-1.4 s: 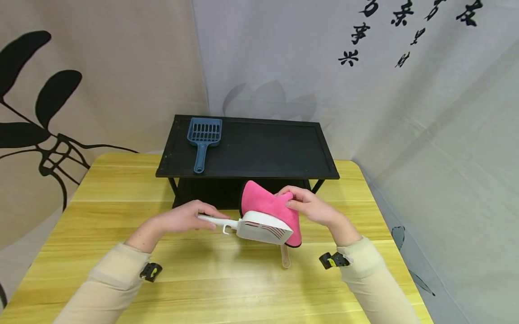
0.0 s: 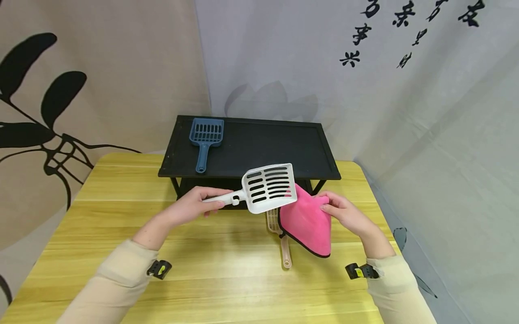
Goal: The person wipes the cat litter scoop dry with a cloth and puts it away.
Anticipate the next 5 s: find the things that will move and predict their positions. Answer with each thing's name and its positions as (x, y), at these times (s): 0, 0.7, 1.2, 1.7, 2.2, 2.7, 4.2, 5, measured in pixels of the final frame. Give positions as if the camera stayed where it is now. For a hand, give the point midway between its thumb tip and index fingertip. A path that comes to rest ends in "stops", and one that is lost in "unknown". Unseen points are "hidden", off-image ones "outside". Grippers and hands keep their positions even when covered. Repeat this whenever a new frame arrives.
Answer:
white litter scoop: (260, 190) (251, 154) (240, 152) (241, 152) (240, 151) (242, 145) (242, 137) (242, 137)
pink cloth with black trim: (307, 220) (308, 219) (305, 218) (300, 216) (300, 217) (301, 217) (309, 219) (318, 221)
left hand: (225, 198) (225, 170) (221, 168) (222, 182) (230, 194) (237, 187) (244, 184) (267, 232)
right hand: (311, 205) (312, 204) (309, 203) (303, 200) (303, 200) (305, 201) (314, 203) (325, 205)

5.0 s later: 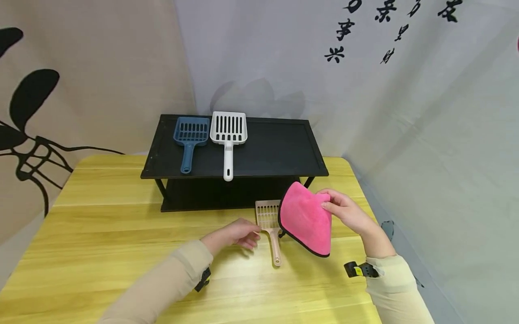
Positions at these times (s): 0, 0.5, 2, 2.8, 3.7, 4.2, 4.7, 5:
beige litter scoop: (270, 223) (270, 223) (242, 223) (246, 225) (245, 227) (251, 226) (248, 231) (253, 232)
pink cloth with black trim: (307, 219) (306, 218) (300, 221) (287, 226) (276, 242) (291, 241) (294, 230) (281, 234)
left hand: (257, 232) (267, 242) (224, 229) (223, 225) (234, 224) (230, 224) (223, 228) (233, 229)
right hand: (313, 202) (312, 202) (300, 203) (279, 204) (250, 226) (267, 225) (278, 212) (259, 214)

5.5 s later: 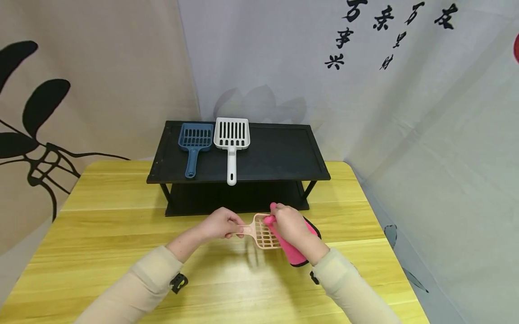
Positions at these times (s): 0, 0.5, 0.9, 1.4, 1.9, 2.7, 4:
pink cloth with black trim: (291, 244) (299, 239) (298, 232) (280, 241) (282, 239) (301, 223) (300, 236)
left hand: (240, 230) (234, 231) (226, 228) (235, 229) stops
right hand: (269, 218) (284, 217) (288, 210) (268, 221) (271, 218) (297, 203) (279, 217)

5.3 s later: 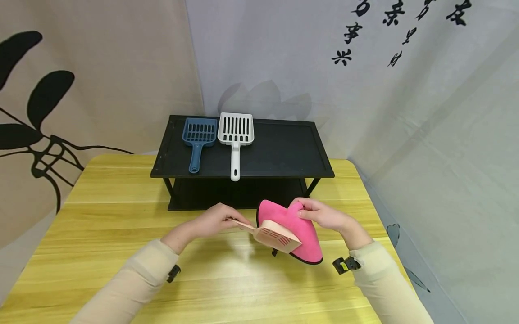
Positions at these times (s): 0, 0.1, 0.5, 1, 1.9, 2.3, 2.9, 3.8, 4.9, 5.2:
beige litter scoop: (270, 235) (270, 234) (266, 231) (262, 220) (284, 186) (287, 172) (278, 162) (276, 156) (279, 148) (279, 145)
pink cloth with black trim: (295, 229) (297, 231) (305, 234) (318, 226) (332, 231) (331, 231) (333, 232) (332, 234) stops
left hand: (242, 226) (241, 225) (238, 224) (236, 218) (255, 202) (263, 187) (261, 180) (268, 182) (282, 187) (284, 182)
right hand: (287, 215) (289, 215) (300, 216) (322, 209) (336, 214) (335, 214) (336, 215) (334, 217) stops

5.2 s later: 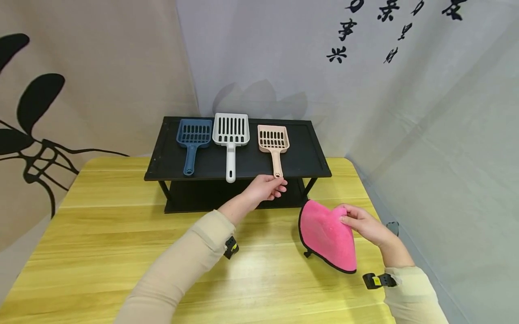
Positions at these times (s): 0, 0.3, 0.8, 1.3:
left hand: (280, 182) (279, 177) (281, 179) (267, 196)

